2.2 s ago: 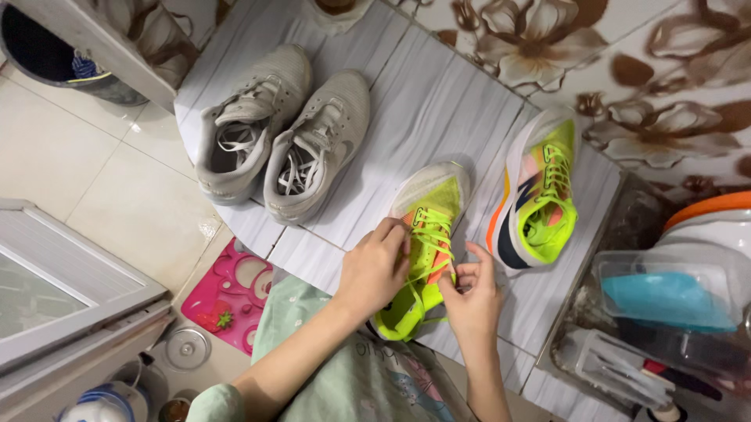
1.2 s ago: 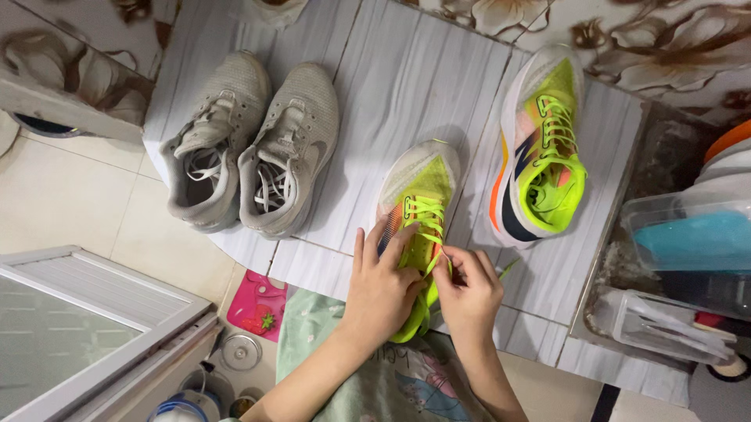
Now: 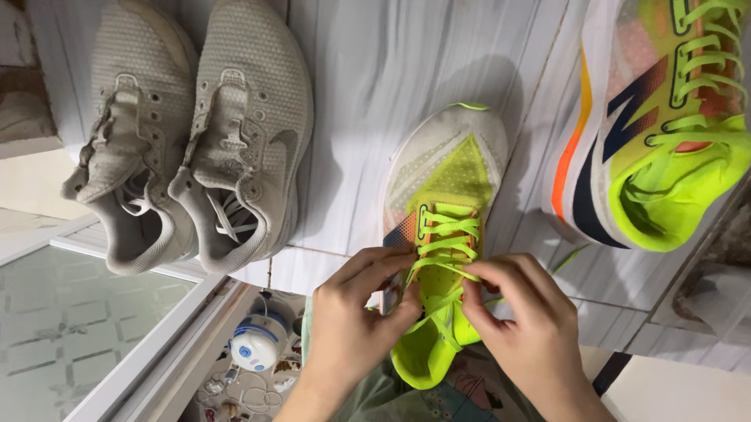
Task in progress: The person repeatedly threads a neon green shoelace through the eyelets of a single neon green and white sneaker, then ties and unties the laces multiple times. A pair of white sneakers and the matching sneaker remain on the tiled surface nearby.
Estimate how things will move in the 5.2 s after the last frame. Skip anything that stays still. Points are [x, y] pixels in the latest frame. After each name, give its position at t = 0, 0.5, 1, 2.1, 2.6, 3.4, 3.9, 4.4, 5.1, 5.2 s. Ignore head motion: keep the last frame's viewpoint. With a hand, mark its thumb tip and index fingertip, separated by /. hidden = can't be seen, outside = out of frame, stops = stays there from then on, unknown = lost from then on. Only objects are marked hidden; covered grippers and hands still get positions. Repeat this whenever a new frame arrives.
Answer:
left hand: [411, 289]/[410, 256] [456, 290]/[459, 269] [451, 292]/[448, 287] [447, 280]/[443, 267] [455, 291]/[453, 270] [454, 288]/[449, 278] [457, 286]/[455, 281] [455, 296]/[454, 288] [409, 303]/[407, 293] [402, 302]/[406, 294]
right hand: [470, 286]/[477, 269] [478, 294]/[484, 270] [473, 288]/[469, 274] [470, 292]/[469, 278] [472, 282]/[479, 269] [475, 280]/[483, 272] [468, 280]/[483, 282] [466, 286]/[479, 276] [467, 292]/[492, 274] [476, 291]/[495, 270]

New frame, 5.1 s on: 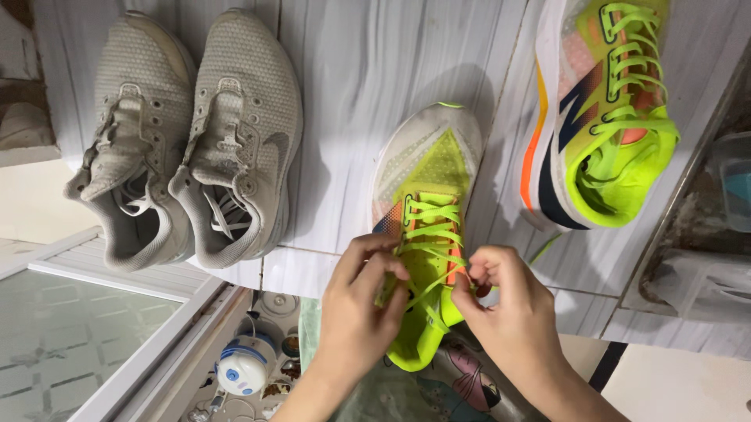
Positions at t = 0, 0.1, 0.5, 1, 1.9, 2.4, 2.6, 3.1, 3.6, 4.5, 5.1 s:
neon green shoelace: [437, 249] [435, 250] [446, 243] [446, 245] [445, 248] [437, 254] [434, 252] [435, 270] [447, 280] [466, 287] [435, 315]
neon green and white sneaker: [429, 232] [428, 233] [428, 231] [428, 231] [431, 238] [426, 242] [425, 243] [425, 239] [418, 238] [419, 235] [414, 232]
left hand: [400, 287]/[398, 275] [394, 287]/[397, 277] [440, 288]/[437, 267] [439, 283]/[431, 274] [429, 291]/[411, 277] [394, 284]/[396, 252] [399, 284]/[392, 252] [407, 297]/[387, 286] [409, 315]/[402, 300] [394, 283]/[381, 253] [434, 384]/[428, 363]
right hand: [454, 276]/[475, 256] [462, 275]/[478, 253] [462, 270]/[476, 263] [462, 267]/[473, 258] [465, 272]/[468, 248] [471, 269]/[478, 266] [463, 280]/[474, 271] [452, 322]/[465, 315] [482, 359]/[490, 357] [514, 349]/[512, 343] [457, 310]/[461, 270]

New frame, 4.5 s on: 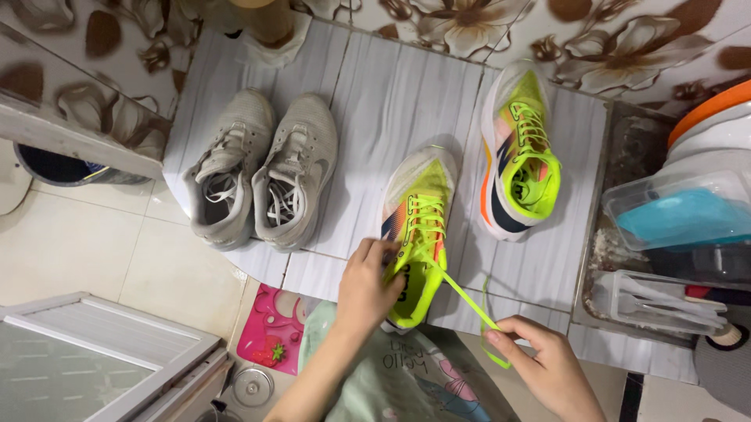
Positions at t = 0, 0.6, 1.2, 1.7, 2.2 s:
neon green shoelace: [452, 281] [431, 291] [479, 273] [489, 283] [421, 240]
neon green and white sneaker: [419, 237] [416, 234] [415, 233] [422, 252] [422, 252]
left hand: [400, 276]/[393, 250] [432, 339]/[427, 326] [412, 262]/[421, 253] [417, 263]/[434, 248] [463, 242]/[485, 221]
right hand: [493, 339]/[491, 340] [447, 293]/[448, 266] [564, 325]/[551, 308] [540, 337]/[525, 310] [307, 308]/[303, 296]

